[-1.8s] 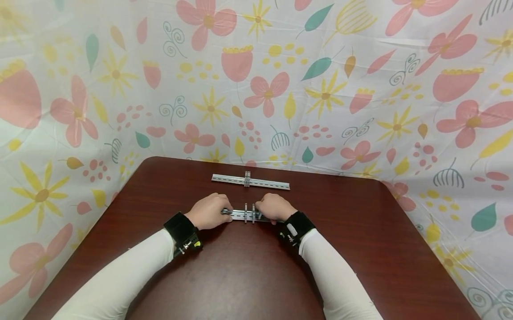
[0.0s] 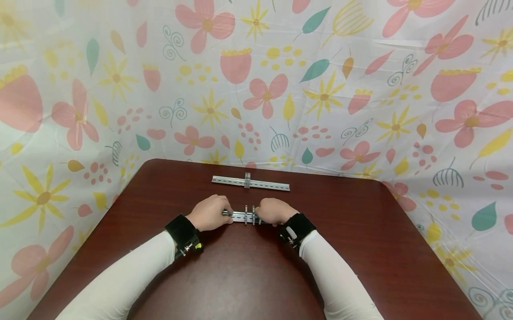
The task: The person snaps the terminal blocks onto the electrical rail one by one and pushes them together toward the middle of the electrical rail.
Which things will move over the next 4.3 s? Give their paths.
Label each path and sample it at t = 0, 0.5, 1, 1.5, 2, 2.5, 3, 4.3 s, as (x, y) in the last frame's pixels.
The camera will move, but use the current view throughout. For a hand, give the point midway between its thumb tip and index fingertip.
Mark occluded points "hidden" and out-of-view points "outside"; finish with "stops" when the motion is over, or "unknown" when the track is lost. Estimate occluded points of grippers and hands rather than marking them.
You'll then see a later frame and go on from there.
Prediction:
gray terminal block: (260, 219) (260, 219) (259, 219) (259, 219) (259, 218) (258, 218) (253, 218) (246, 214)
right hand: (269, 214) (268, 215) (269, 218) (268, 216) (267, 214) (268, 214) (263, 214) (256, 215)

